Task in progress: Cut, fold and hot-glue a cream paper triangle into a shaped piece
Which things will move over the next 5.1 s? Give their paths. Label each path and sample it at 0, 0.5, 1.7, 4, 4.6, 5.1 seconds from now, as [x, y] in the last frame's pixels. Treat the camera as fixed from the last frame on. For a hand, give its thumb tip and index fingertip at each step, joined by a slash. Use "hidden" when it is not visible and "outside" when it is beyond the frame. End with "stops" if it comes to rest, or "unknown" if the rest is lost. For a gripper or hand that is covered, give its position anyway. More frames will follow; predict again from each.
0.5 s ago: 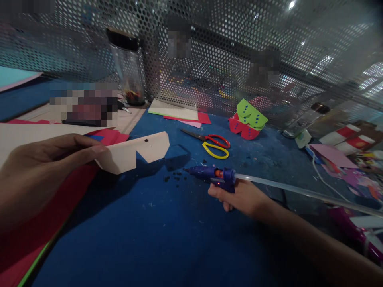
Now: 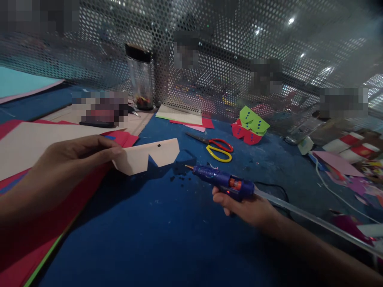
cream paper glasses-shaped cutout: [147, 155] hidden [159, 170] stops
blue hot glue gun: [224, 182] [214, 192] [207, 194] [207, 195] [207, 195] [211, 193]
right hand: [209, 196]/[214, 197] [203, 213]/[210, 204] [212, 208]/[206, 199] [204, 208]/[210, 203] [205, 208]/[212, 204] [204, 211]/[217, 208]

